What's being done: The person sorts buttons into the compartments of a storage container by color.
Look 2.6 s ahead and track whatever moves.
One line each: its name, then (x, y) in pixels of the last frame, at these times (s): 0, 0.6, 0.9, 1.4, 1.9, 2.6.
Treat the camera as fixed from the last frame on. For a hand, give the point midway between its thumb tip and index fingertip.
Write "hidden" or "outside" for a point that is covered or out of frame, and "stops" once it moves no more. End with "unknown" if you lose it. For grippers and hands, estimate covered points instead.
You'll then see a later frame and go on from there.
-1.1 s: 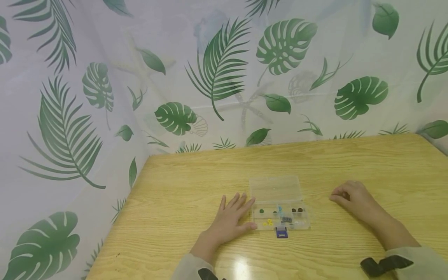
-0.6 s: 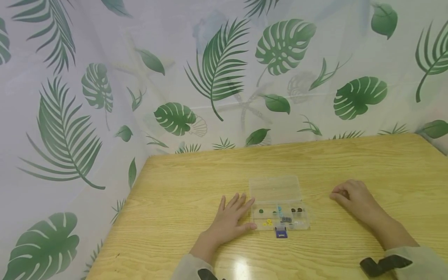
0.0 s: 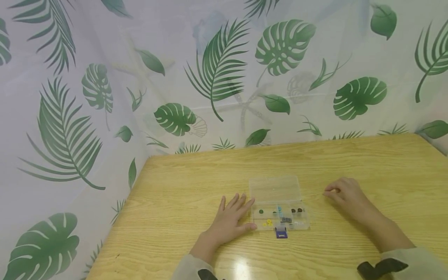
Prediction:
small yellow button: (324, 193) (306, 195) (291, 200) (278, 207) (265, 212) (258, 222)
right hand: (323, 188) (308, 191) (295, 196) (280, 202) (267, 207) (271, 202)

